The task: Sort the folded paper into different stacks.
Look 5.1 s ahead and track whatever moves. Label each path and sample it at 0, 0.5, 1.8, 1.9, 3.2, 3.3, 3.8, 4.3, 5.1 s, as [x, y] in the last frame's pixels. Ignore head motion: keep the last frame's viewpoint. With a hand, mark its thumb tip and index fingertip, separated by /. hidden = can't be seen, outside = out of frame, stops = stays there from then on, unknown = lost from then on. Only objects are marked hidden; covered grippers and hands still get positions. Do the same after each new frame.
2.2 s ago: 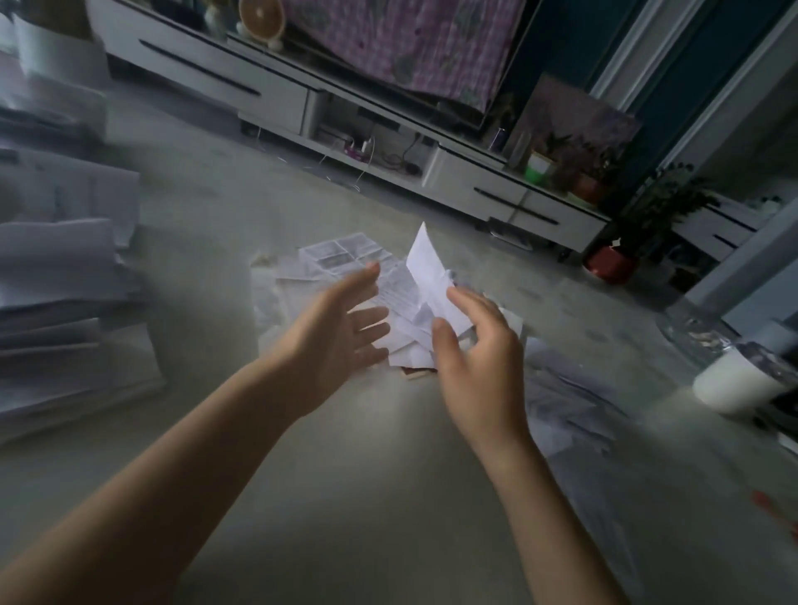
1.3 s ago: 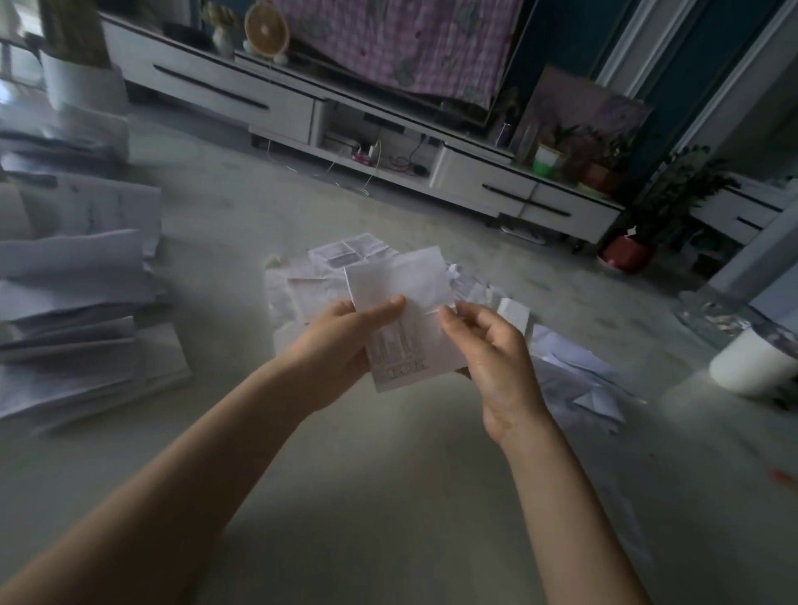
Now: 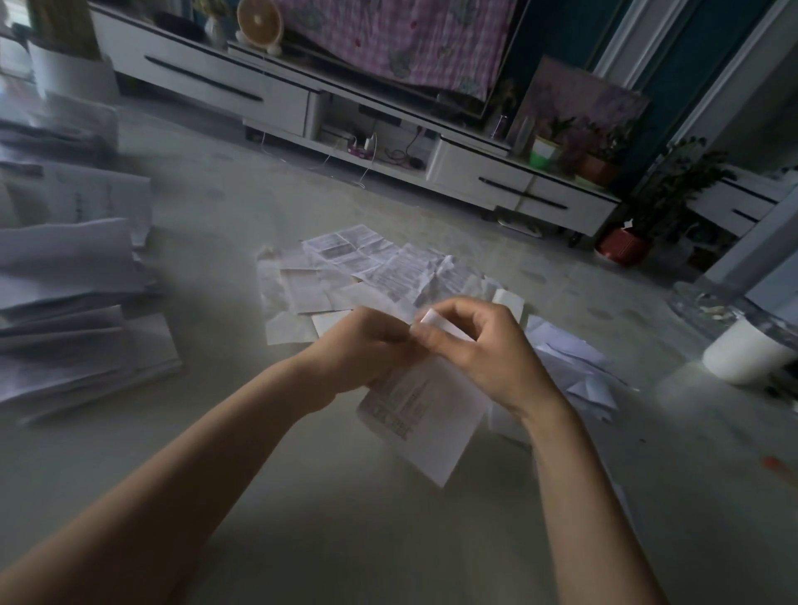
white leaflet with bold heading: [426, 402] [418, 391] [402, 337] [407, 333] [426, 335] [441, 343] [603, 483] stops
white leaflet with two small black codes: [409, 272] [409, 272] [409, 272] [409, 272] [409, 272] [409, 272] [409, 272] [409, 272] [405, 289]
left hand: [426, 340]/[418, 364] [385, 364]/[405, 369] [375, 309]/[392, 311] [377, 288]/[395, 309] [405, 293]/[411, 312] [422, 301]/[429, 319] [453, 374]/[472, 381] [399, 316]/[416, 306] [338, 282]/[361, 271]
right hand: [411, 324]/[411, 321] [426, 315]/[435, 334] [433, 334]/[416, 321] [438, 339]/[409, 327] [464, 320]/[465, 319] [483, 327]/[483, 325] [636, 462]/[627, 459] [609, 412]/[601, 422] [385, 318]/[409, 292]

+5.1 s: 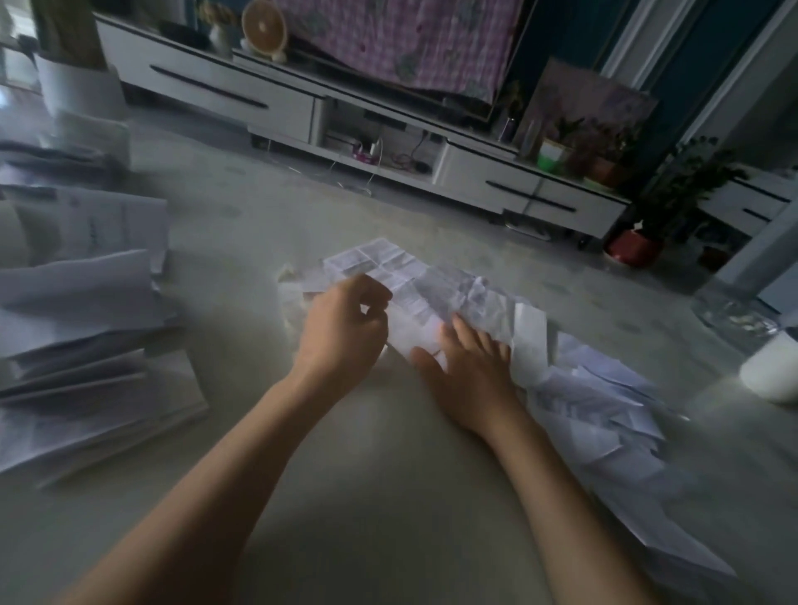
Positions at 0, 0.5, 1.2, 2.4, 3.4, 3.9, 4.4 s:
white leaflet with two small black codes: [436, 312] [437, 263] [418, 321] [439, 331] [427, 347] [438, 398] [417, 364]
left hand: [367, 308]/[393, 296] [382, 267]/[357, 268] [414, 304]/[431, 300] [398, 325]/[414, 324] [401, 335]/[413, 325] [431, 348]/[422, 369] [387, 297]/[388, 327]
right hand: [415, 343]/[437, 313] [505, 285]/[517, 256] [442, 315]/[449, 292] [459, 322]/[458, 323] [430, 358]/[436, 327] [437, 351]/[435, 355] [459, 340]/[462, 347]

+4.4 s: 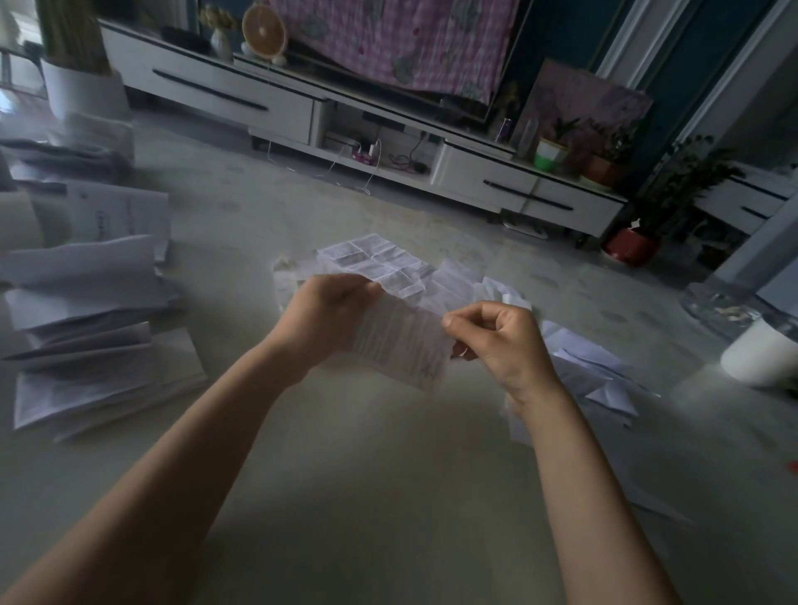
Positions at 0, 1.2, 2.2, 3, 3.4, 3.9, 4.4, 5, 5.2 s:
white leaflet with two small black codes: [399, 339] [655, 497] [647, 522] stops
cream printed leaflet: [516, 317] [516, 317] [525, 321] [435, 301] [473, 385] [428, 355] stops
left hand: [373, 280]/[374, 307] [575, 454]/[596, 449] [402, 383]/[411, 375] [459, 343]/[413, 282] [512, 373]/[467, 339] [436, 331]/[452, 333] [430, 343]/[449, 346] [402, 339]/[418, 338] [376, 356]/[409, 344]
right hand: [441, 320]/[442, 326] [679, 481]/[690, 463] [464, 381]/[467, 340] [481, 320]/[476, 290] [506, 359]/[508, 323] [449, 311]/[446, 287] [448, 337]/[447, 346] [447, 341]/[444, 339] [445, 362]/[437, 348]

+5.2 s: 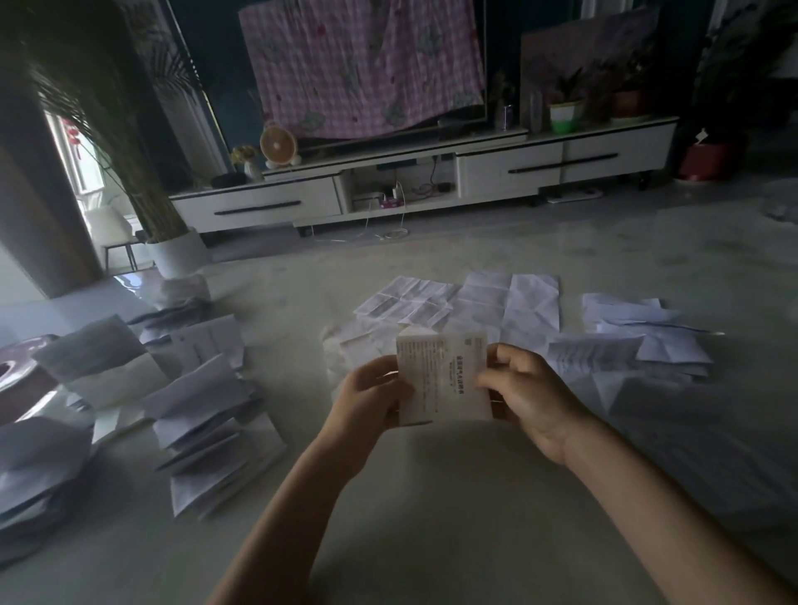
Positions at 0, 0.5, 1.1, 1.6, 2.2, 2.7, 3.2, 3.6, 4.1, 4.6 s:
cream printed leaflet: [444, 378] [443, 394] [463, 402] [687, 475] [649, 474] [649, 474] hidden hidden hidden hidden
white leaflet with black logo: [505, 307] [505, 307] [505, 307] [505, 307] [505, 307] [506, 309] [452, 240] [468, 314] [468, 351] [473, 385]
left hand: [407, 388]/[428, 369] [425, 379]/[441, 381] [431, 377]/[453, 384] [615, 433]/[597, 466] [458, 360]/[455, 342] [504, 368]/[512, 339] [408, 227]/[412, 201] [431, 328]/[432, 310] [433, 329]/[446, 345] [424, 335]/[450, 355]
right hand: [467, 374]/[454, 365] [483, 365]/[450, 367] [482, 371]/[485, 379] [688, 437]/[711, 445] [572, 342]/[566, 353] [515, 387]/[499, 381] [499, 300]/[516, 277] [467, 323]/[458, 304] [488, 333]/[469, 332] [517, 365]/[506, 370]

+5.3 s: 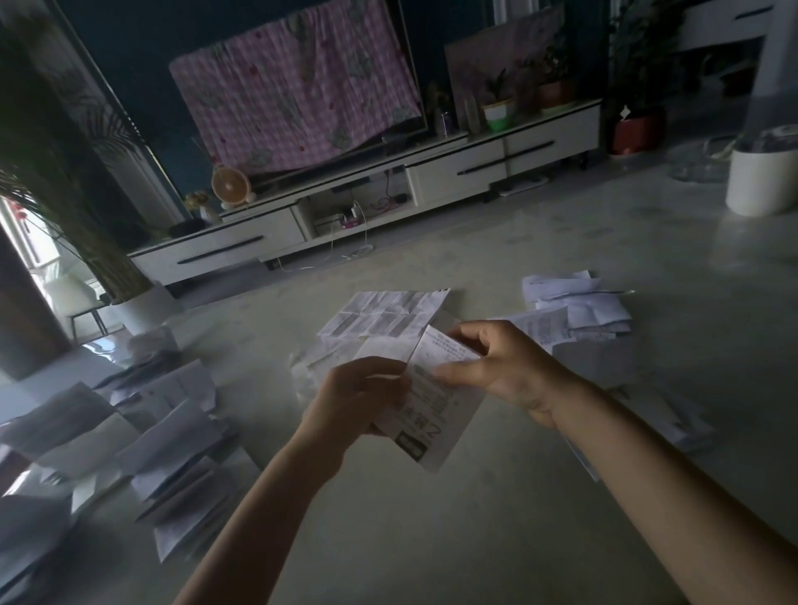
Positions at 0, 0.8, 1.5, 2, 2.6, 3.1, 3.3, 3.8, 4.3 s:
white leaflet with black logo: [430, 399] [449, 377] [622, 434] [635, 443] [631, 457] stops
creased white leaflet with text blocks: [384, 314] [384, 314] [384, 314] [384, 314] [384, 314] [385, 315] [385, 310] [394, 280] [413, 358]
left hand: [406, 384]/[412, 373] [424, 365]/[430, 353] [592, 411]/[575, 389] [587, 444]/[590, 433] [442, 374]/[439, 356] [418, 342]/[401, 332] [402, 332]/[400, 346] [370, 320]/[382, 324] [386, 371]/[353, 363]
right hand: [422, 368]/[418, 344] [451, 363]/[454, 345] [614, 428]/[619, 403] [645, 443]/[651, 433] [538, 355]/[521, 359] [453, 384]/[439, 389] [451, 372]/[437, 376] [402, 327]/[431, 316] [407, 362]/[419, 345]

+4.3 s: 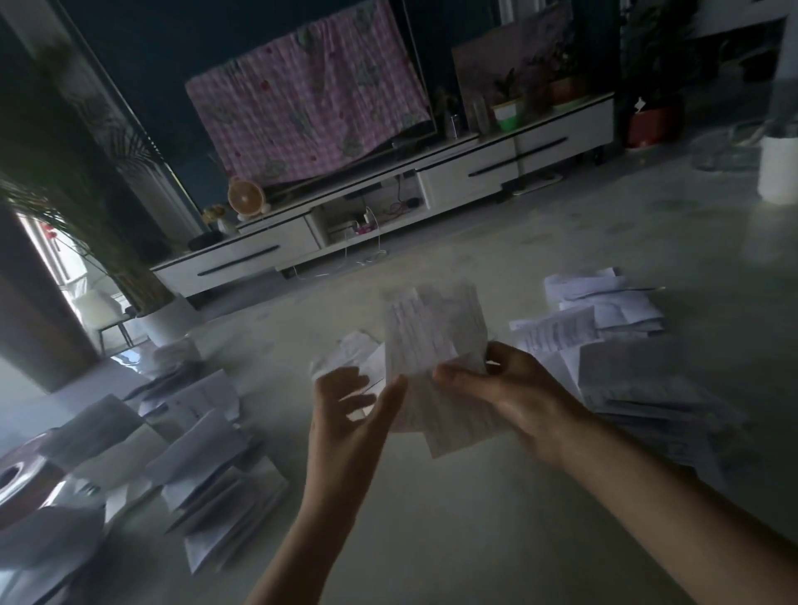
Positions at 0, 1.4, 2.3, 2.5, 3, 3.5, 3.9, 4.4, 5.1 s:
creased white leaflet with text blocks: [436, 364] [438, 417] [535, 345] [618, 390] [641, 384] stops
paper slip with red border: [398, 358] [398, 358] [398, 358] [398, 358] [398, 358] [398, 358] [400, 350] [449, 322] [435, 426]
left hand: [409, 379]/[375, 371] [415, 399]/[416, 390] [492, 353]/[491, 339] [579, 386]/[561, 366] [607, 395]/[566, 351] [451, 377]/[442, 353] [443, 373]/[430, 348] [407, 342]/[399, 328] [394, 357]/[423, 375]
right hand: [431, 369]/[441, 351] [462, 355]/[449, 359] [564, 307]/[565, 300] [637, 360]/[651, 345] [638, 369]/[664, 347] [545, 338]/[546, 346] [459, 393]/[467, 404] [461, 360]/[468, 301] [457, 412]/[454, 406]

